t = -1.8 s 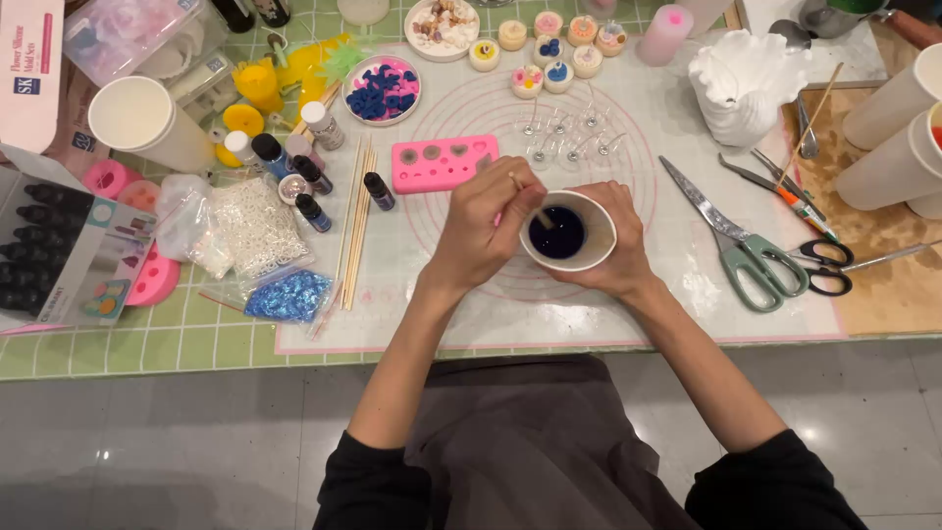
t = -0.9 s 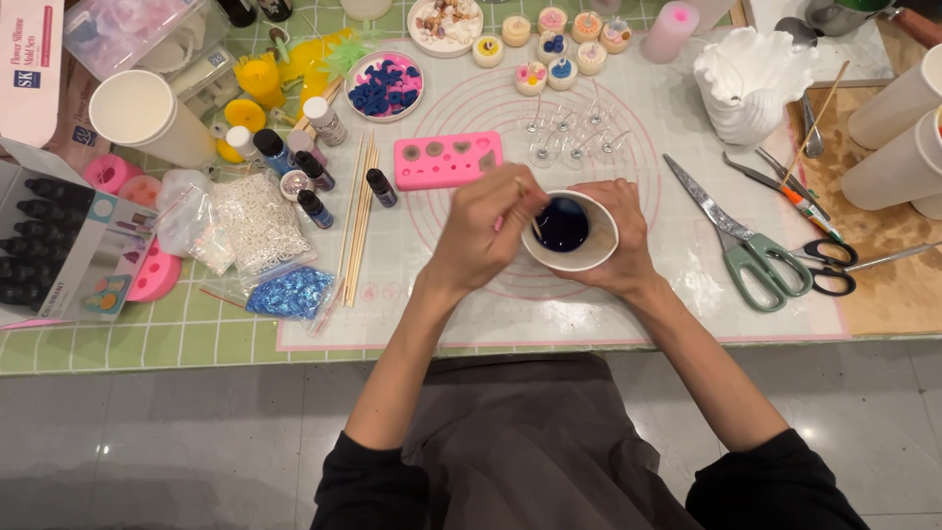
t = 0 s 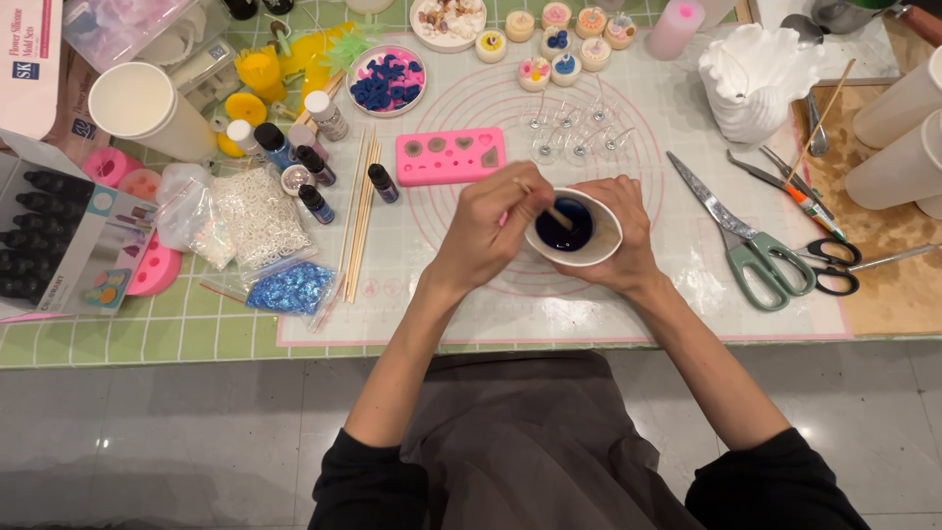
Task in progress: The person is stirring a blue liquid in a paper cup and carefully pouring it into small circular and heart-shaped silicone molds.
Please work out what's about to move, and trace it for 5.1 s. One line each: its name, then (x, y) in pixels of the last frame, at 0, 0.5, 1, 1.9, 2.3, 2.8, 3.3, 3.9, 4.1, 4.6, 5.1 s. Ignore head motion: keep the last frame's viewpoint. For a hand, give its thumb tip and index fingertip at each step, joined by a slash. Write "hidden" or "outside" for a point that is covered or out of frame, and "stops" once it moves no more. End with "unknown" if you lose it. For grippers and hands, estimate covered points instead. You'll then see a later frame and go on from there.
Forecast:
white paper cup with blue liquid: (574, 228) (578, 226) (586, 217) (591, 206) (587, 205) (585, 199) (577, 193) (568, 189) stops
wooden stirring stick: (546, 203) (545, 204) (528, 160) (493, 137) (491, 138) (436, 115) (430, 114) (424, 115) (419, 114) stops
left hand: (549, 194)/(543, 202) (555, 191)/(545, 202) (525, 129)/(527, 154) (477, 115)/(489, 149) (473, 114)/(486, 150) (369, 75)/(401, 111) (360, 76)/(394, 109) (346, 75)/(380, 106) (333, 75)/(369, 104) stops
right hand: (550, 249)/(569, 197) (550, 245)/(568, 197) (552, 264)/(579, 184) (587, 238)/(575, 183) (583, 238)/(570, 182) (587, 233)/(575, 176) (583, 230)/(568, 176) (573, 221)/(560, 177) (574, 223)/(559, 176) (571, 221)/(556, 177) (569, 217)/(561, 180)

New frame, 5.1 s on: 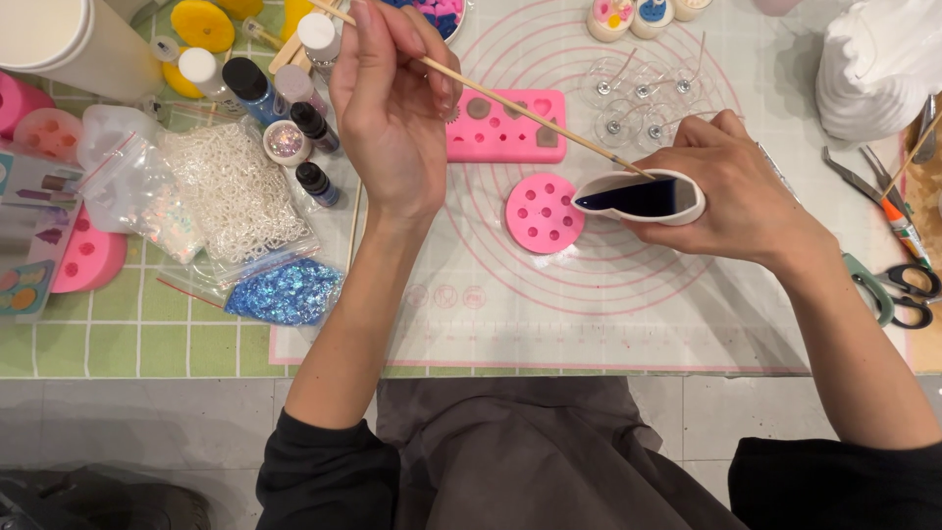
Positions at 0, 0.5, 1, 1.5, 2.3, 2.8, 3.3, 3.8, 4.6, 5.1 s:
white paper cup with blue liquid: (640, 196) (640, 195) (636, 196) (636, 195) (637, 195) (639, 192) (631, 180) stops
right hand: (637, 231)/(635, 182) (635, 226)/(632, 179) (634, 225)/(629, 179) (632, 226)/(629, 179) (632, 224)/(630, 180) (633, 222)/(633, 176) (617, 214)/(618, 172) stops

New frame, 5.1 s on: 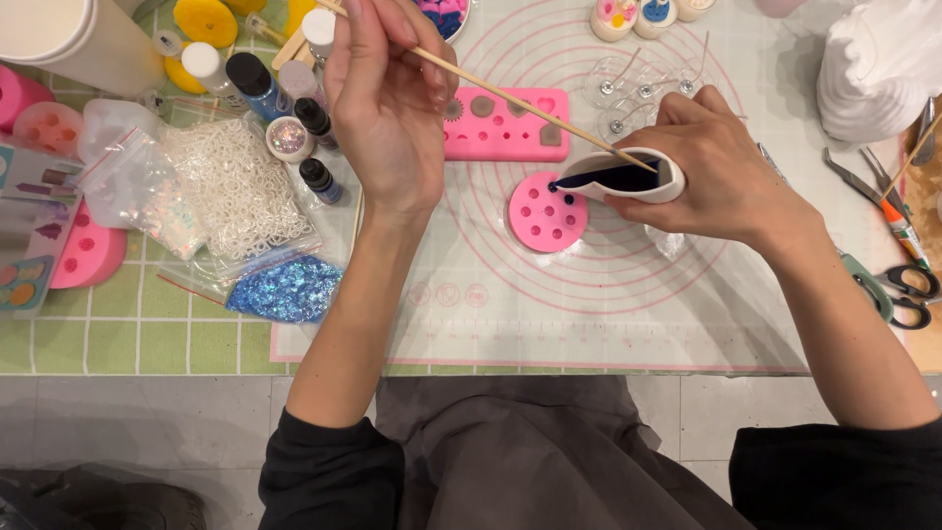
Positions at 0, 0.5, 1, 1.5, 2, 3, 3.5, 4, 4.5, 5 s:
white paper cup with blue liquid: (626, 177) (628, 179) (624, 195) (621, 197) (620, 196) (614, 177) (609, 175) (606, 175) (607, 175) (656, 177)
wooden stirring stick: (486, 84) (487, 84) (489, 84) (488, 85) (489, 85) (490, 84) (489, 82) (489, 81) (490, 80) (435, 71)
right hand: (615, 209)/(619, 171) (617, 215)/(619, 170) (615, 230)/(611, 183) (613, 229)/(607, 188) (613, 231)/(607, 189) (603, 218)/(602, 172) (600, 214)/(598, 171) (602, 215)/(591, 164) (601, 215)/(593, 163) (637, 222)/(646, 171)

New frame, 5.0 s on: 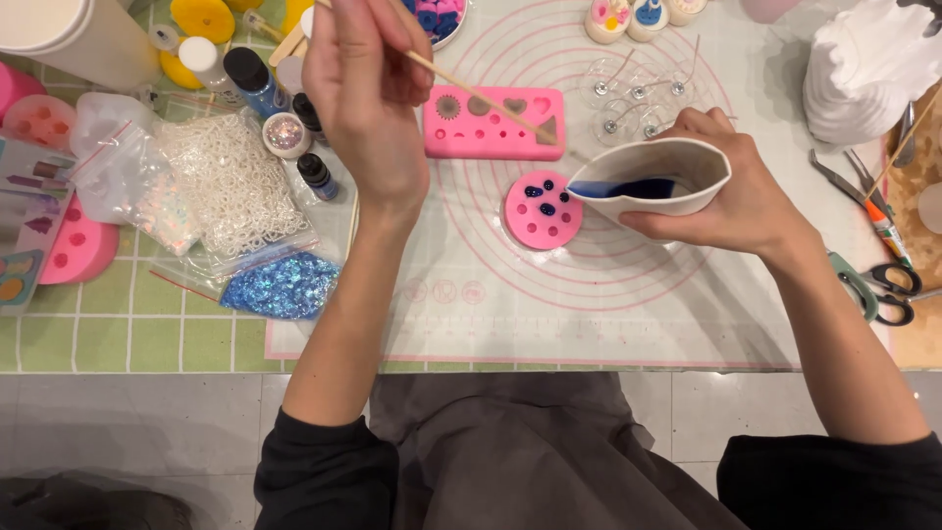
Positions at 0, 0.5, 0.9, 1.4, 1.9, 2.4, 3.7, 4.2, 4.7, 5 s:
white paper cup with blue liquid: (649, 181) (651, 185) (649, 185) (635, 192) (611, 194) (601, 192) (651, 188) (649, 203) (641, 205) (637, 206)
wooden stirring stick: (439, 72) (482, 93) (476, 91) (464, 83) (441, 61) (440, 62) stops
left hand: (343, 1)/(393, 58) (417, 6)/(447, 58) (416, 5)/(445, 59) outside/(411, 40) outside/(357, 30) outside/(354, 29) outside/(351, 29) outside/(354, 33) stops
right hand: (631, 224)/(640, 175) (634, 229)/(642, 177) (634, 228)/(638, 177) (624, 234)/(620, 184) (604, 233)/(596, 187) (597, 231)/(590, 188) (633, 230)/(636, 176) (642, 242)/(641, 189) (636, 241)/(634, 190) (634, 240)/(631, 191)

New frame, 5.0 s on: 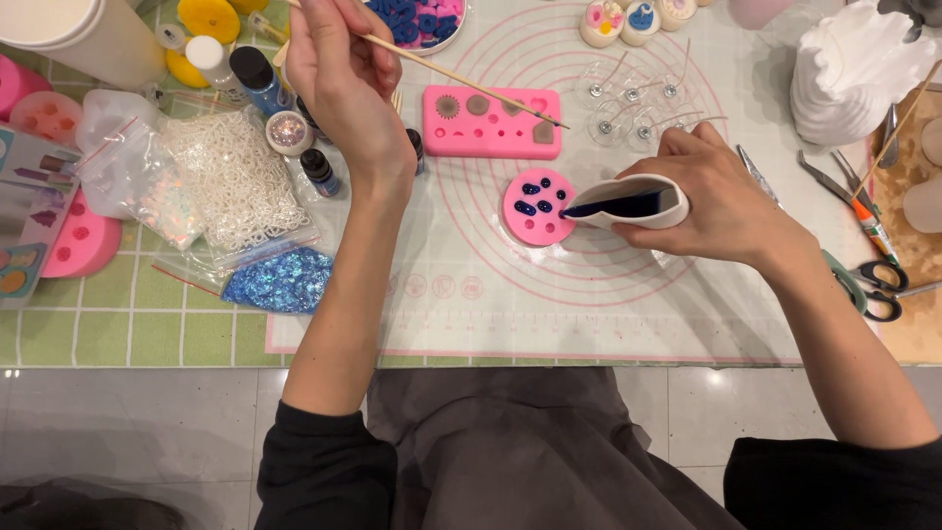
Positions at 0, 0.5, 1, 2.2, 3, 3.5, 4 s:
white paper cup with blue liquid: (629, 203) (629, 203) (629, 203) (626, 214) (619, 222) stops
right hand: (626, 237)/(622, 189) (625, 238)/(621, 189) (625, 238)/(621, 188) (621, 249)/(617, 200) (615, 257)/(612, 212) stops

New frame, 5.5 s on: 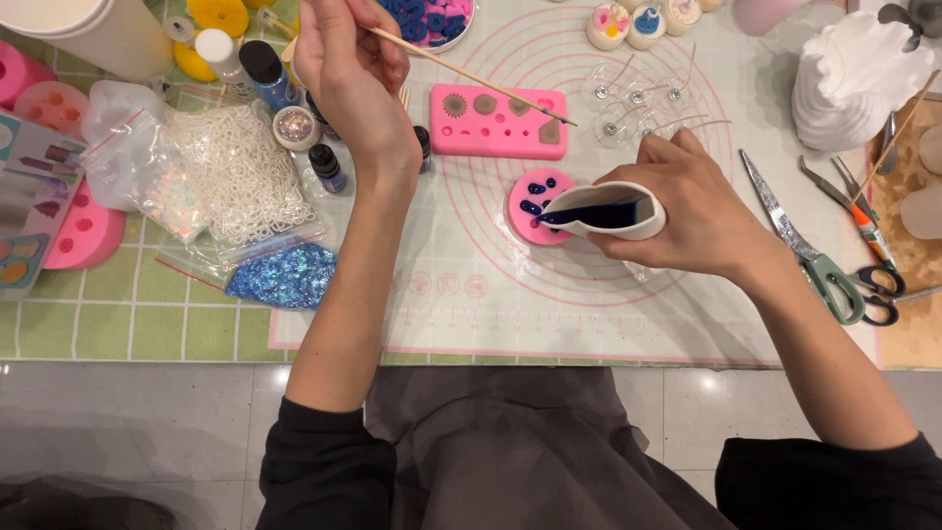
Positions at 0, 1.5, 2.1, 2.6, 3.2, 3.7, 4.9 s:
white paper cup with blue liquid: (606, 212) (664, 203) (676, 219) (733, 210) (728, 215) (728, 214) (726, 205)
wooden stirring stick: (440, 60) (442, 54) (719, 156) (731, 139) stops
round pink silicone mold: (545, 206) (545, 206) (545, 206) (534, 193) (534, 186) (539, 186) (521, 9)
left hand: outside/(359, 28) outside/(382, 22) (757, 143)/(735, 134) (566, 256)/(557, 147) (564, 234)/(559, 132) (573, 232)/(563, 125) (558, 52)/outside
right hand: (598, 247)/(599, 203) (632, 240)/(652, 183) (639, 249)/(667, 189) (693, 235)/(726, 185) (687, 237)/(723, 188) (687, 236)/(721, 186) (681, 231)/(719, 179)

